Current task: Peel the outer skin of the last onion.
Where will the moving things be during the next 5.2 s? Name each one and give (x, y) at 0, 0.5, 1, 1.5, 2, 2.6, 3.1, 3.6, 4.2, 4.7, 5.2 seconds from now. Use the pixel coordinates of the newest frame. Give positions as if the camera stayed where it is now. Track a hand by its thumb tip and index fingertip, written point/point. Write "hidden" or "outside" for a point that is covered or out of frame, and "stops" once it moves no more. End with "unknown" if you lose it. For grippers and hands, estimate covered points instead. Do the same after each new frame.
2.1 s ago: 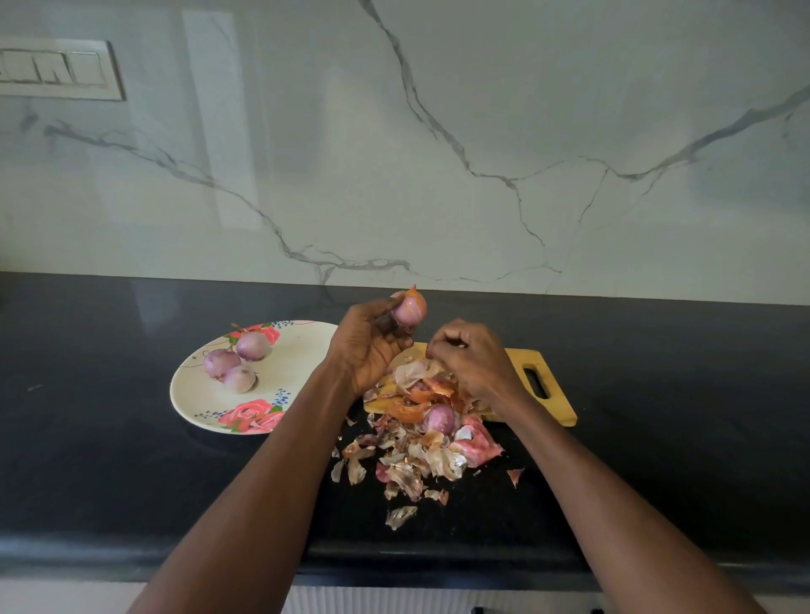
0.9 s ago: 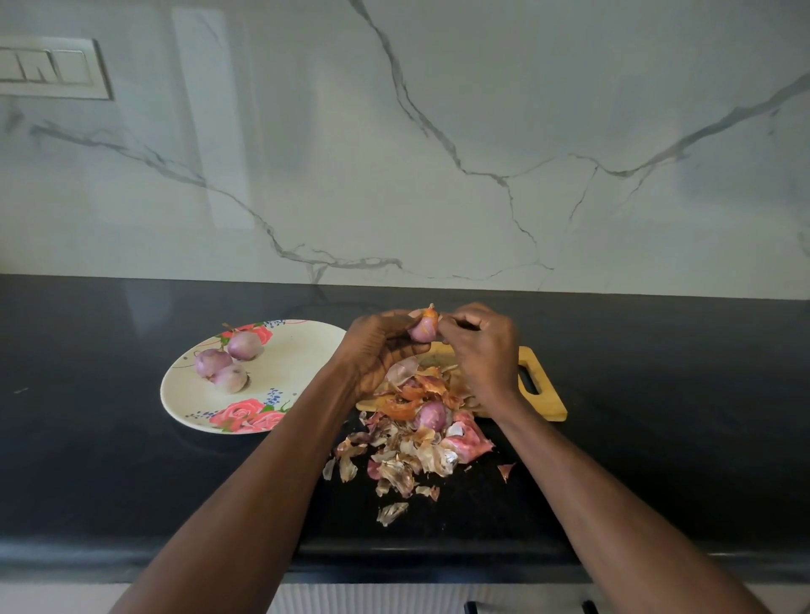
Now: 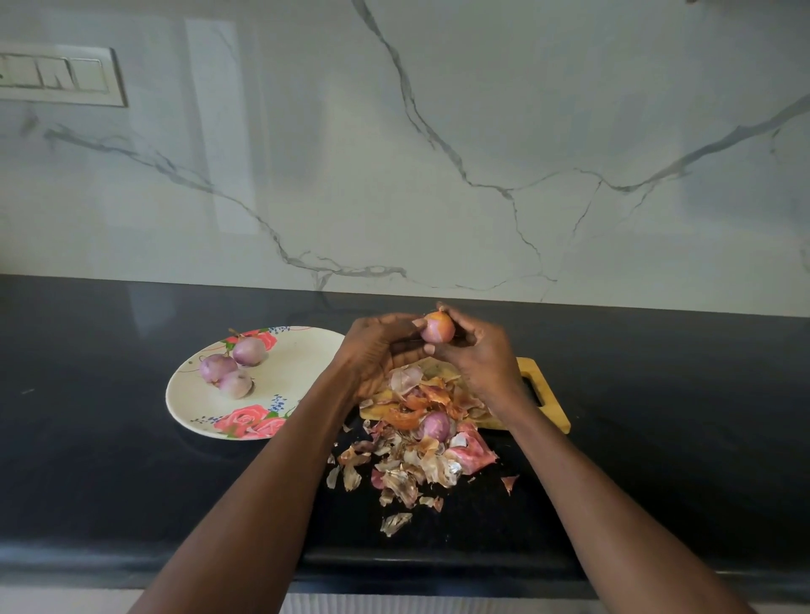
left hand: (421, 329)/(428, 329) (414, 336)/(426, 330) (424, 331)/(428, 325) (411, 335)/(426, 327) (423, 325)/(425, 310) (427, 325)/(429, 311) (427, 328)/(431, 314) (420, 327)/(431, 323) stops
right hand: (422, 351)/(438, 308) (421, 349)/(435, 303) (425, 347)/(441, 302) (422, 348)/(437, 305) (426, 341)/(441, 310) (450, 325)/(438, 316) (453, 327)/(437, 322) (447, 331)/(435, 328) (446, 333)/(433, 326) (451, 330)/(438, 314) (443, 324)/(438, 312)

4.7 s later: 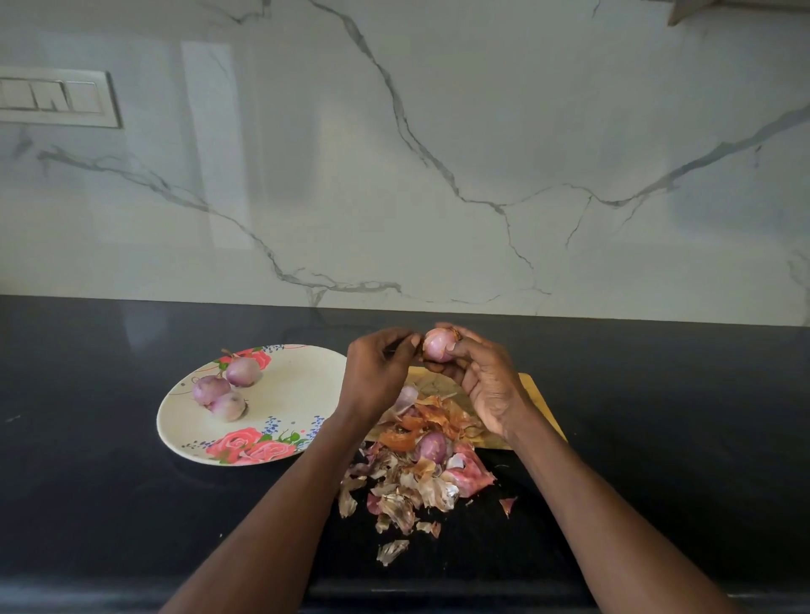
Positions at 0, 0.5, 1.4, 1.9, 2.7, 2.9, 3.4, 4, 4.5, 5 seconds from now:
left hand: (410, 338)/(422, 340) (423, 339)/(426, 340) (405, 336)/(414, 323) (420, 343)/(425, 330) (426, 345)/(431, 327) (420, 343)/(427, 332) (423, 341)/(426, 327) (424, 342)/(427, 335) (413, 344)/(420, 349) (419, 346)/(425, 336)
right hand: (446, 348)/(433, 332) (438, 342)/(432, 330) (442, 348)/(441, 331) (440, 350)/(442, 331) (439, 346)/(436, 327) (437, 347)/(432, 328) (443, 338)/(434, 333) stops

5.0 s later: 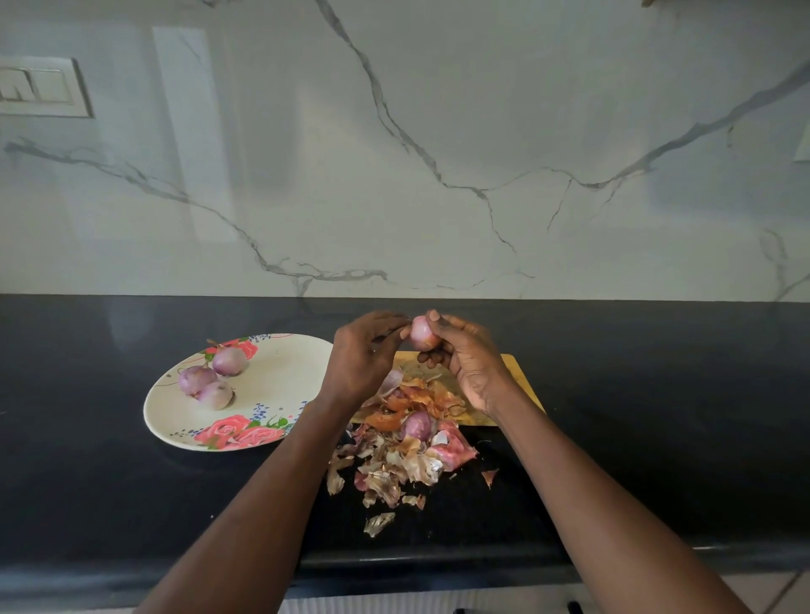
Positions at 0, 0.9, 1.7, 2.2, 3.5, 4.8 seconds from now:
left hand: (402, 329)/(408, 320) (393, 331)/(397, 332) (395, 325)/(398, 329) (383, 318)/(395, 327) (376, 320)/(381, 327) (405, 325)/(407, 324)
right hand: (427, 316)/(417, 326) (408, 347)/(409, 326) (406, 345)/(408, 329) (407, 350)/(407, 330) (414, 344)/(409, 323) (417, 356)/(413, 318)

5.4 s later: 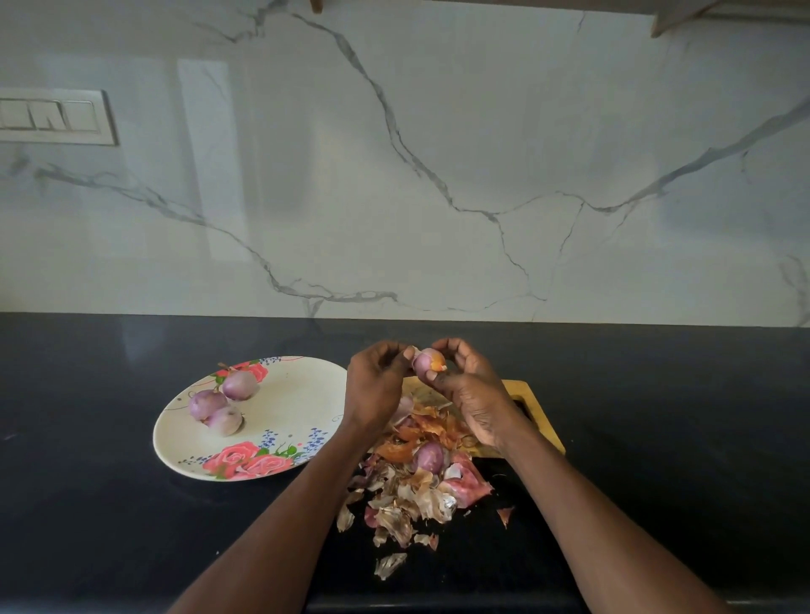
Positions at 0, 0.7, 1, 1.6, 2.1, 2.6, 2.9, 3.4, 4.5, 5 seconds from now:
left hand: (409, 351)/(416, 357) (390, 347)/(400, 352) (382, 352)/(390, 354) (408, 352)/(415, 349) (418, 359)/(420, 348) (406, 362)/(415, 348) (415, 359)/(417, 348) (418, 363)/(419, 350) (402, 354)/(406, 353) (415, 350)/(414, 352)
right hand: (420, 379)/(427, 353) (419, 374)/(428, 353) (423, 375)/(423, 353) (437, 357)/(435, 343) (438, 357)/(432, 341) (427, 362)/(421, 347) (429, 363)/(427, 341) (435, 355)/(428, 347) (429, 361)/(423, 350) (430, 359)/(422, 343)

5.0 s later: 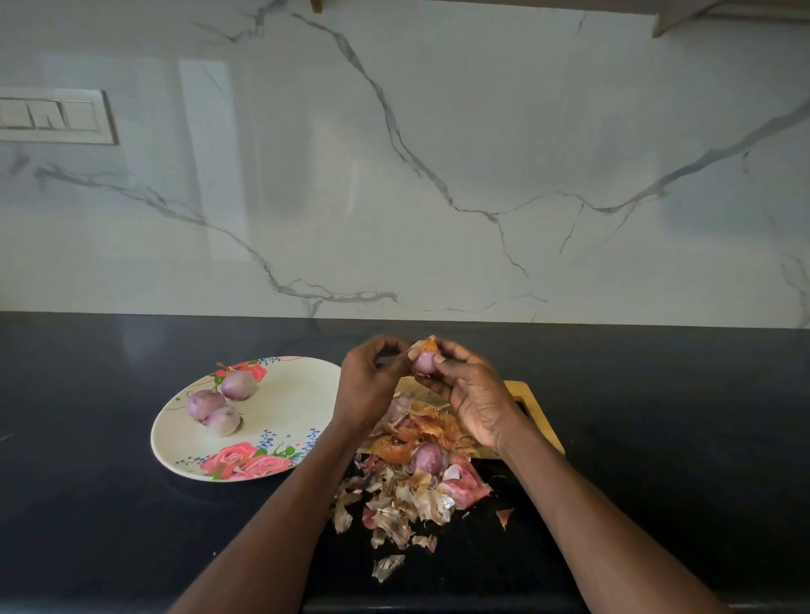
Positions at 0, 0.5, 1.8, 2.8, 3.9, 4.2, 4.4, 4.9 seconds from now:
left hand: (414, 350)/(414, 352) (403, 345)/(407, 355) (406, 350)/(412, 353) (385, 340)/(390, 349) (407, 352)/(411, 362) (403, 351)/(409, 359) (403, 348)/(406, 357) (409, 353)/(407, 364)
right hand: (429, 360)/(421, 344) (426, 369)/(424, 346) (422, 379)/(428, 353) (440, 363)/(441, 343) (432, 364)/(435, 342) (438, 355)/(439, 339) (434, 357)/(439, 343) (434, 362)/(438, 337)

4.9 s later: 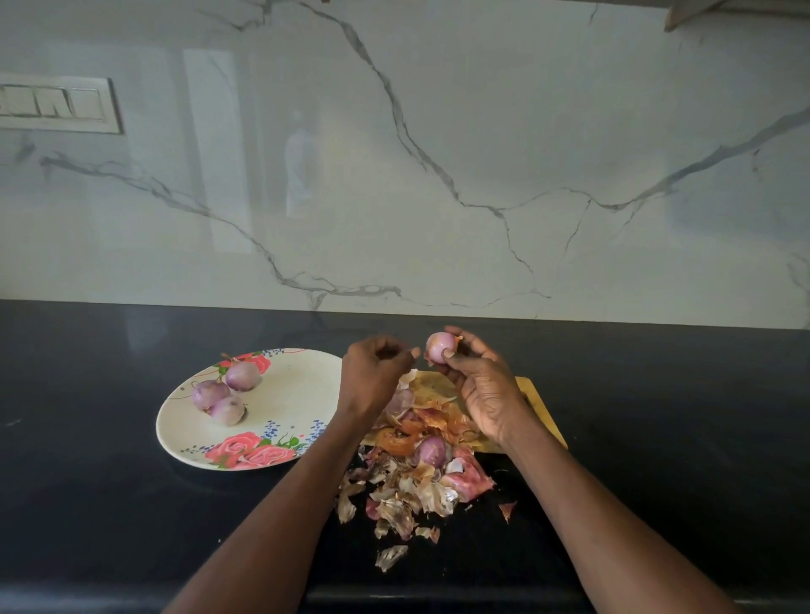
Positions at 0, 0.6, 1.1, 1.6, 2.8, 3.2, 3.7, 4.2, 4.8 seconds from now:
left hand: (414, 347)/(411, 358) (417, 361)/(424, 350) (415, 359)/(422, 349) (414, 358)/(418, 356) (412, 358)/(413, 376) (414, 351)/(418, 357) (406, 356)/(412, 362) (406, 363)/(411, 364) (419, 357)/(418, 367)
right hand: (439, 357)/(443, 332) (434, 363)/(431, 340) (433, 360)/(433, 338) (432, 363)/(433, 338) (421, 365)/(431, 336) (425, 360)/(435, 335) (423, 361)/(433, 336) (424, 360)/(434, 338) (437, 350)/(432, 343)

